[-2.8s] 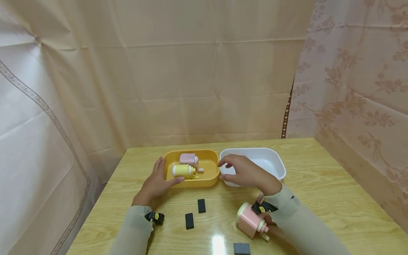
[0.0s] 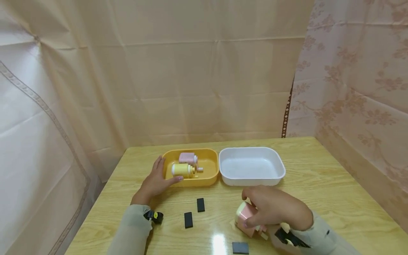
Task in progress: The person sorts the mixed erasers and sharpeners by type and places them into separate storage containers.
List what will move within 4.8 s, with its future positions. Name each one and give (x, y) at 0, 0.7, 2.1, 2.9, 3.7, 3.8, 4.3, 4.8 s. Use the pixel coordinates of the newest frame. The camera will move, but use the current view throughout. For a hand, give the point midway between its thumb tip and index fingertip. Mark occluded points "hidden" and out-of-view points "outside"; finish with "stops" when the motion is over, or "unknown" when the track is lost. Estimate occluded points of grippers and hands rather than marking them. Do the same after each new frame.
pink and cream pencil sharpener: (248, 220) (248, 220) (245, 214) (238, 200) (230, 185) (229, 183) (224, 175) (219, 166)
right hand: (244, 212) (243, 216) (243, 210) (239, 199) (232, 184) (231, 182) (227, 172) (222, 164)

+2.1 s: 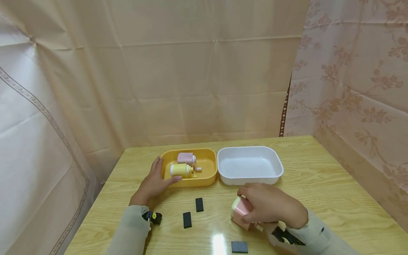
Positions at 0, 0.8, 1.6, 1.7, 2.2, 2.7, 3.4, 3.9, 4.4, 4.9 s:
pink and cream pencil sharpener: (244, 213) (236, 199) (229, 185) (227, 183) (223, 174) (218, 166) (213, 160) (210, 158) (208, 159) (206, 159)
right hand: (241, 209) (238, 199) (231, 184) (229, 181) (225, 172) (220, 164) (215, 157) (212, 156) (210, 156) (208, 156)

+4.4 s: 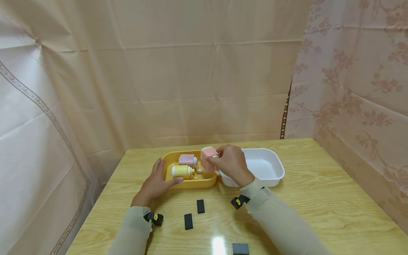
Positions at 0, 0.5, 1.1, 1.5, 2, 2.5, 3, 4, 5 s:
right hand: (211, 158) (209, 158) (209, 160) (210, 161) (209, 162) (208, 164) (208, 165) (214, 164) (263, 155)

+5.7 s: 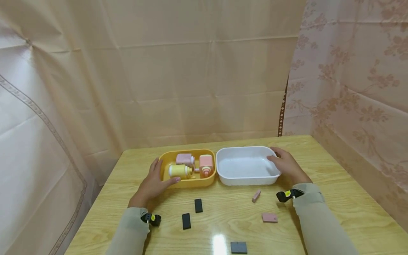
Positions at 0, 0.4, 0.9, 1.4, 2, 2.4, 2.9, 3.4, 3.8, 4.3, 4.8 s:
left hand: (171, 167) (171, 167) (170, 167) (177, 173) (197, 194) (201, 208) (202, 210) (201, 208) (200, 207) (201, 208) (204, 205)

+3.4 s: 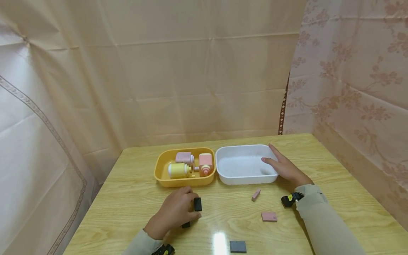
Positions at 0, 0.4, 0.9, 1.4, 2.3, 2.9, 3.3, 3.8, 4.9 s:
black eraser: (198, 204) (197, 204) (198, 204) (201, 202) (207, 188) (213, 177) (218, 171) (221, 164) (225, 158)
left hand: (200, 207) (200, 206) (200, 206) (203, 204) (209, 189) (215, 180) (220, 173) (223, 166) (227, 160)

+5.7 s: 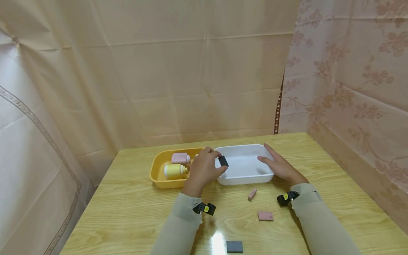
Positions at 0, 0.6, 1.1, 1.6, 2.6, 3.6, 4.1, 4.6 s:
black eraser: (223, 161) (224, 175) stops
left hand: (225, 163) (226, 163) (230, 165) (236, 170) (252, 184) (256, 187) (256, 189) (255, 191)

